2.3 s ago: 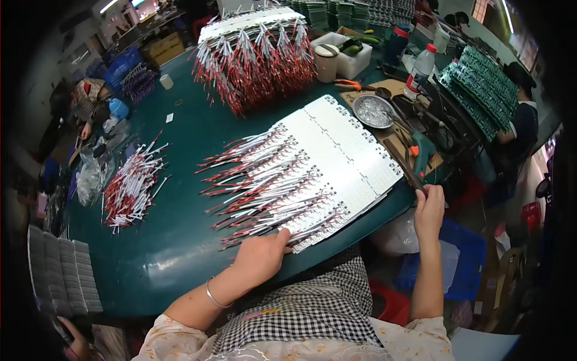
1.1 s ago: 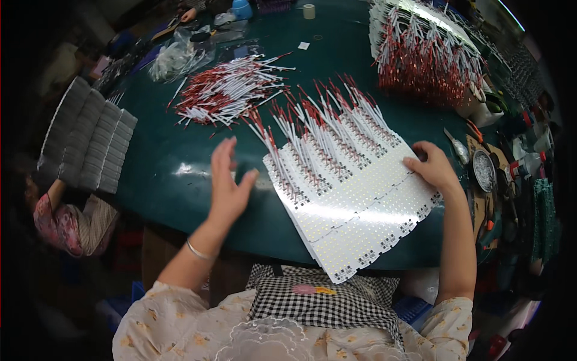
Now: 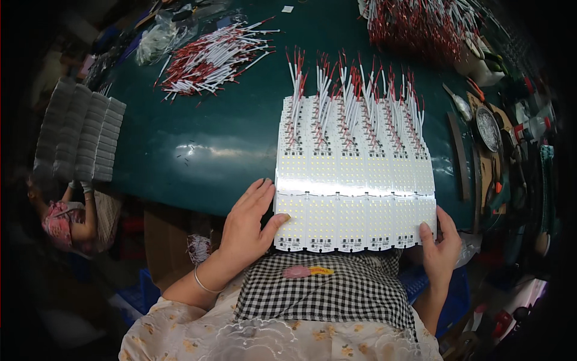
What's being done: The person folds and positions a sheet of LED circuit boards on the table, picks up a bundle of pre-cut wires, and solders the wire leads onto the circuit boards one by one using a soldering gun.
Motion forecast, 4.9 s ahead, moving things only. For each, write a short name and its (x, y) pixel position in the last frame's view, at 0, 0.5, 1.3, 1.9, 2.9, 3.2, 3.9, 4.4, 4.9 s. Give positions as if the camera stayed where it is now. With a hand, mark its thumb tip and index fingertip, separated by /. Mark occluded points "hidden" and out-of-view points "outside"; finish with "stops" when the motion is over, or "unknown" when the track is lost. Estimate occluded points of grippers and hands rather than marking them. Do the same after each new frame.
stack of white LED circuit board sheets: (355, 176) (376, 183) (369, 189) (372, 184) (358, 194) (353, 192) (340, 167) (353, 180) (380, 182)
left hand: (278, 216)/(273, 186) (297, 199)/(297, 171) (298, 207)/(292, 184) (300, 228)/(289, 192) (298, 228)/(289, 194) (293, 229)/(283, 196) (266, 207)/(266, 177) (285, 216)/(284, 186) (318, 215)/(308, 187)
right hand: (424, 225)/(434, 208) (434, 219)/(443, 197) (426, 213)/(439, 198) (439, 213)/(442, 203) (423, 207)/(427, 204) (420, 206)/(424, 203) (427, 192)/(427, 193) (422, 194)/(423, 194) (434, 184)/(434, 194)

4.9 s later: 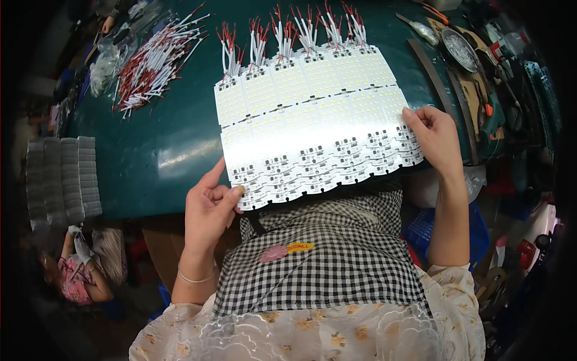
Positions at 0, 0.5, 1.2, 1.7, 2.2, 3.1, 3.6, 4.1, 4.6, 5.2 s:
stack of white LED circuit board sheets: (317, 126) (308, 105) (319, 108) (309, 89) (275, 96) (330, 86) (305, 88) (284, 84) (323, 80) (345, 72)
left hand: (242, 190)/(228, 159) (228, 161)/(216, 130) (236, 162)/(223, 135) (225, 149)/(210, 116) (201, 158)/(188, 127) (245, 143)/(233, 112) (222, 153)/(204, 126) (219, 142)/(202, 115) (248, 148)/(224, 122) (268, 131)/(244, 96)
right hand: (406, 111)/(411, 126) (396, 88)/(405, 105) (403, 91)/(415, 110) (397, 78)/(411, 93) (378, 89)/(399, 105) (401, 75)/(421, 95) (403, 79)/(411, 91) (367, 60)/(389, 81) (405, 67)/(417, 92) (408, 54)/(419, 74)

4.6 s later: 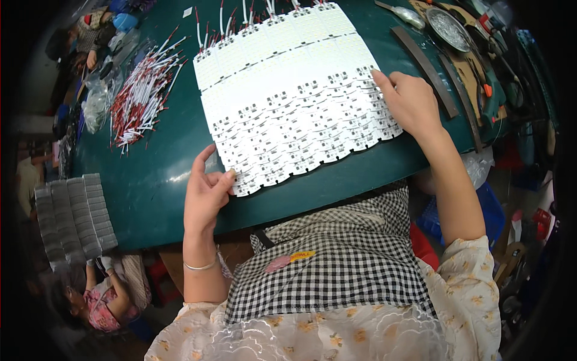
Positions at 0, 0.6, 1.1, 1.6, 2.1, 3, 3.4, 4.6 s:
stack of white LED circuit board sheets: (293, 101) (293, 91) (299, 85) (301, 89) (291, 78) (298, 86) (314, 100) (400, 94)
left hand: (234, 172)/(215, 150) (248, 156)/(226, 126) (260, 156)/(230, 131) (275, 151)/(248, 124) (258, 146)/(227, 118) (181, 138)/(171, 121) (205, 46)/(224, 48) (456, 15)/(449, 9)
right hand: (375, 71)/(394, 93) (376, 56)/(394, 74) (419, 75)/(429, 104) (395, 46)/(403, 71) (388, 40)/(400, 60) (401, 45)/(383, 62) (476, 156)/(454, 155) (529, 160)/(538, 156)

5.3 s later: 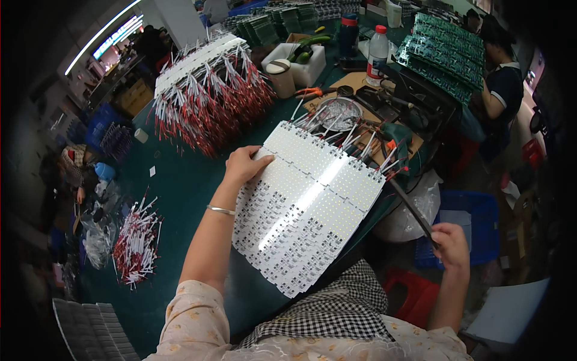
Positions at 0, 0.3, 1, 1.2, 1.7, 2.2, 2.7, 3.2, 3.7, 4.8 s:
long dark flat bar: (412, 208) (400, 189) (268, 171) stops
green soldering gun with orange trigger: (398, 139) (398, 139) (394, 139) (419, 139) (509, 198) (452, 178) (351, 152) (355, 157) (311, 178) (281, 194)
bundle of red and white wires: hidden hidden hidden hidden hidden hidden (114, 263) (112, 262) (126, 256) (169, 229)
left hand: (270, 159)/(258, 151) (251, 157)/(245, 147) (247, 175)/(243, 166) (245, 178)/(240, 168) (214, 231)/(210, 221) (121, 273)/(116, 271) (120, 262)/(115, 258) (111, 256)/(110, 254) (127, 248)/(127, 245) (173, 225)/(174, 217)
right hand: (432, 237)/(429, 236) (408, 238)/(412, 229) (389, 163)/(406, 156) (409, 163)/(407, 163) (458, 225)/(464, 213) unknown

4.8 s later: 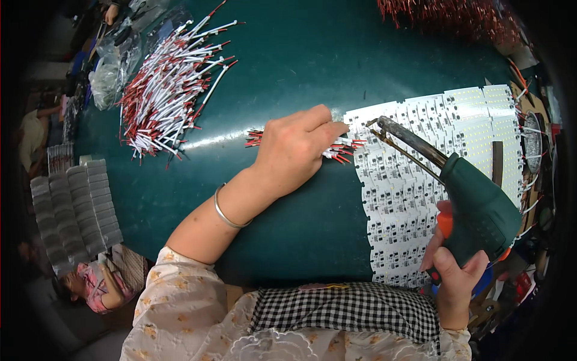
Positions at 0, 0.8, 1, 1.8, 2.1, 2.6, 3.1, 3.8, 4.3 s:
green soldering gun with orange trigger: (478, 208) (445, 173) (441, 174) (470, 187) (458, 187) (447, 195) (469, 187) (505, 195) (486, 185)
bundle of red and white wires: (307, 144) (305, 137) (301, 137) (307, 132) (308, 134) (306, 139) (308, 137) (337, 139) (330, 137)
left hand: (321, 138)/(341, 128) (317, 132)/(337, 116) (318, 130)/(329, 120) (326, 131)/(345, 120) (331, 137)/(344, 122) (331, 142)/(340, 124) (331, 138)/(344, 124) (346, 130)/(373, 122) (343, 131)/(369, 121)
right hand: (442, 249)/(453, 199) (407, 209)/(418, 185) (402, 211)/(413, 188) (435, 221)/(440, 191) (419, 223)/(427, 197) (400, 234)/(417, 205) (428, 221)/(439, 192) (473, 233)/(473, 198) (453, 218)/(459, 187)

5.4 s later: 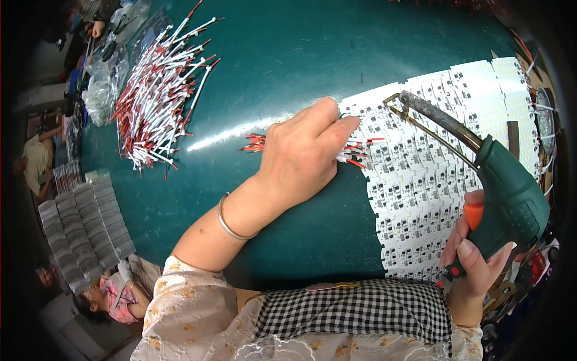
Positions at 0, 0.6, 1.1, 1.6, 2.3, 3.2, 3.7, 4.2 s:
green soldering gun with orange trigger: (509, 191) (494, 212) (477, 223) (543, 222) (540, 204) (520, 186) (509, 184) (525, 187)
bundle of red and white wires: (308, 147) (313, 144) (310, 147) (314, 154) (350, 141) (340, 140) stops
left hand: (326, 137)/(354, 120) (333, 138)/(365, 126) (336, 143)/(362, 129) (341, 149)/(373, 136) (364, 126)/(400, 110) (353, 128)/(395, 116) (348, 128)/(390, 113) (349, 127)/(389, 115)
right hand: (459, 242)/(469, 193) (447, 255)/(460, 216) (427, 264)/(446, 228) (504, 269)/(508, 213) (507, 252)/(508, 202) (489, 230)/(491, 189) (473, 226)/(481, 189) (489, 233)/(493, 188)

